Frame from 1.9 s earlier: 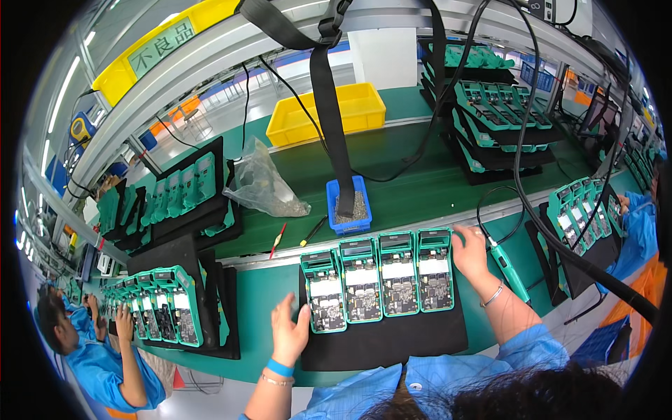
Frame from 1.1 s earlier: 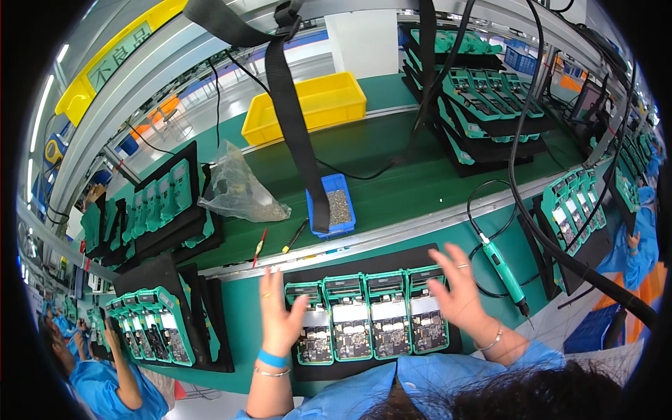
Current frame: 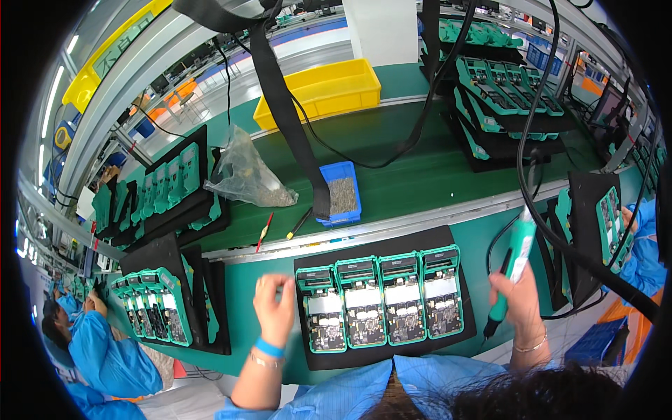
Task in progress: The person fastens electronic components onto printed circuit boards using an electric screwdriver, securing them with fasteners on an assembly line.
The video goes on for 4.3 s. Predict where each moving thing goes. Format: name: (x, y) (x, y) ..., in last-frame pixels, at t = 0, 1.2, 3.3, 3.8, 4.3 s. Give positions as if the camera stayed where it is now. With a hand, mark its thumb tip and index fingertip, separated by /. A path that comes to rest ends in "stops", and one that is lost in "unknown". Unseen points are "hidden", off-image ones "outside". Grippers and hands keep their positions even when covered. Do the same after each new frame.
green electric screwdriver: (512, 269) (504, 261) (503, 317) (482, 328) (489, 341)
handful of small screws: hidden (343, 194) (386, 326) (393, 323) (394, 326)
left hand: (290, 284)/(287, 281) (336, 181)/(336, 183) (380, 322)/(386, 319) (387, 313)/(390, 328) (390, 318)/(391, 331)
right hand: (492, 278)/(503, 267) (502, 275)/(494, 251) (474, 331)/(484, 291) (447, 345)/(469, 316) (455, 357)/(478, 330)

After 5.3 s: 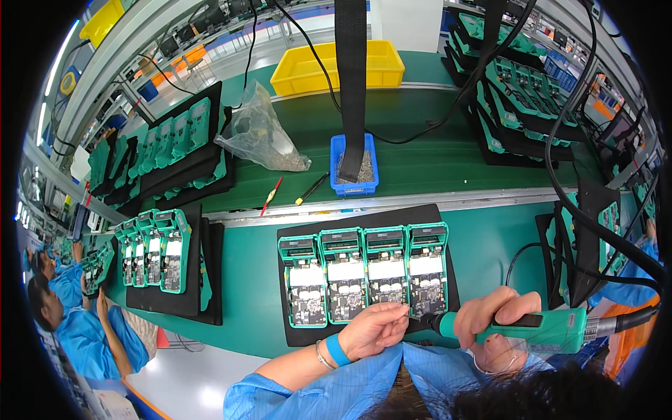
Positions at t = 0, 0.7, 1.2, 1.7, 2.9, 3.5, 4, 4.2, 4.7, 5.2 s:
green electric screwdriver: (514, 329) (517, 263) (506, 253) (505, 249) (510, 299) (491, 296) (497, 276) (482, 258) (472, 253) (458, 259)
handful of small screws: (403, 314) (380, 302) (376, 296) (380, 303) (400, 311) (398, 309) (367, 292) (365, 299) (360, 295) (367, 297)
left hand: (402, 304)/(400, 321) (374, 299)/(382, 295) (372, 292)/(381, 290) (377, 298)/(386, 302) (397, 313)/(389, 311) (394, 310)/(390, 307) (366, 290)/(365, 281) (358, 295)/(361, 287) (356, 290)/(368, 293) (365, 294)/(373, 292)
right hand: (486, 345)/(507, 318) (486, 252)/(503, 240) (471, 245)/(489, 229) (469, 243)/(486, 226) (484, 309)/(504, 279) (453, 315)/(472, 285) (451, 266)/(474, 250) (437, 253)/(457, 236) (431, 245)/(444, 233) (409, 252)/(422, 242)

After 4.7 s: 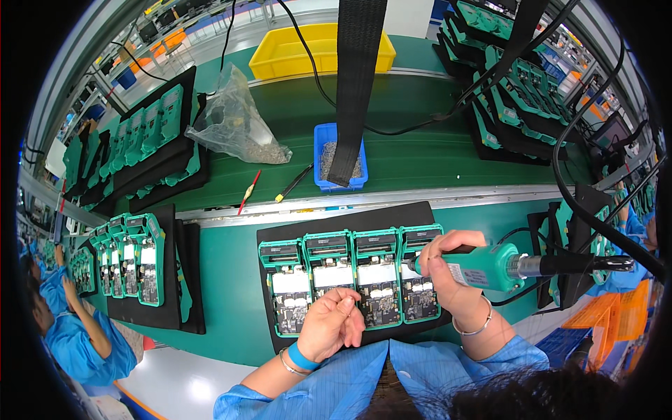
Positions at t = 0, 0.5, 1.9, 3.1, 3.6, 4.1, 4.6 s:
green electric screwdriver: (475, 267) (458, 270) (491, 325) (510, 345) (489, 302) (470, 268) (462, 259)
handful of small screws: (350, 302) (357, 304) (381, 308) (386, 326) (325, 287) (323, 295) (343, 298)
left hand: (346, 298)/(357, 300) (354, 300)/(363, 298) (365, 302)/(383, 300) (384, 329)/(380, 326) (324, 287)/(332, 289) (317, 289)/(324, 285) (330, 289)/(351, 289)
right hand: (430, 256)/(446, 244) (405, 262)/(421, 252) (460, 330)/(483, 307) (492, 357)/(507, 327) (448, 290)/(471, 277) (426, 257)/(444, 244) (413, 257)/(430, 241)

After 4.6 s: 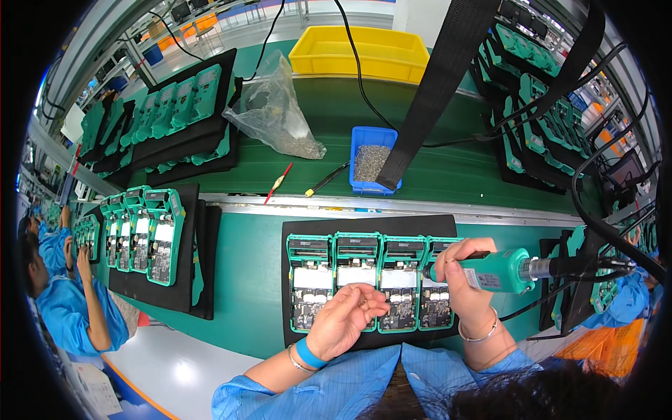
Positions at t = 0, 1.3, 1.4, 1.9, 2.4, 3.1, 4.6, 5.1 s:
green electric screwdriver: (487, 271) (491, 344) (496, 341) (504, 335) (503, 344) (463, 281) (445, 266) (445, 266)
handful of small screws: (364, 298) (381, 314) (389, 312) (383, 312) (391, 326) (337, 298) (348, 305) (353, 308)
left hand: (353, 288)/(373, 290) (371, 297)/(399, 299) (376, 302)/(397, 297) (384, 315)/(383, 313) (387, 327)/(388, 323) (327, 293)/(331, 287) (344, 298)/(354, 295) (350, 303)/(355, 307)
right hand: (443, 265)/(461, 252) (452, 346)/(476, 326) (463, 344)/(484, 323) (483, 339)/(500, 316) (469, 351)/(491, 329) (414, 274)/(437, 259) (391, 263)/(406, 251) (395, 261)/(411, 249)

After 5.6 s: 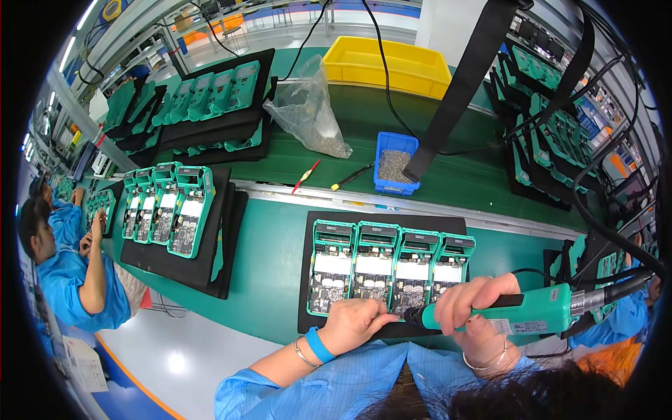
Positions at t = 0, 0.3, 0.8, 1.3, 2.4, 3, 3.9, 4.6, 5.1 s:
green electric screwdriver: (500, 313) (496, 322) (477, 311) (459, 259) (438, 252) (470, 258) (467, 311) (424, 248) (413, 244)
handful of small screws: (394, 317) (393, 320) (389, 319) (309, 276) (330, 284) (347, 290) (376, 315) hidden hidden
left hand: (393, 319)/(379, 314) (392, 323)/(379, 317) (390, 322)/(382, 315) (304, 272)/(301, 263) (325, 280)/(338, 272) (343, 291)/(350, 287) (377, 316)/(366, 312) (308, 272)/(304, 262) (312, 274)/(309, 266)
right hand: (465, 321)/(484, 302) (457, 331)/(478, 311) (435, 325)/(454, 303) (416, 248)/(435, 234) (394, 250)/(407, 236) (433, 248)/(450, 235) (428, 324)/(448, 299) (378, 245)/(394, 229) (370, 240)/(384, 226)

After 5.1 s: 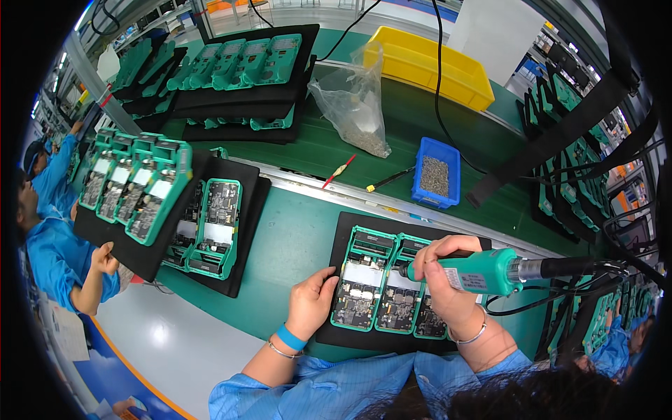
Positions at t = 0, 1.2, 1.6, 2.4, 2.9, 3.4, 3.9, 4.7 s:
green electric screwdriver: (470, 272) (486, 277) (517, 328) (515, 341) (523, 357) (528, 366) (524, 358) (491, 304)
black foam mat: (412, 288) (414, 288) (440, 299) stops
handful of small screws: hidden hidden hidden (399, 312) (390, 319) (397, 330) (395, 330) hidden
left hand: (335, 279)/(332, 270) (330, 280)/(327, 270) (334, 275)/(350, 276) (383, 302)/(398, 287) (385, 317)/(390, 318) (389, 327)/(396, 331) (390, 331)/(393, 340) (368, 300)/(364, 286)
right hand: (425, 261)/(443, 250) (446, 268)/(466, 254) (492, 323)/(508, 305) (477, 344)/(506, 324) (494, 364)/(518, 343) (509, 375)/(527, 350) (506, 369)/(520, 343) (451, 292)/(472, 280)

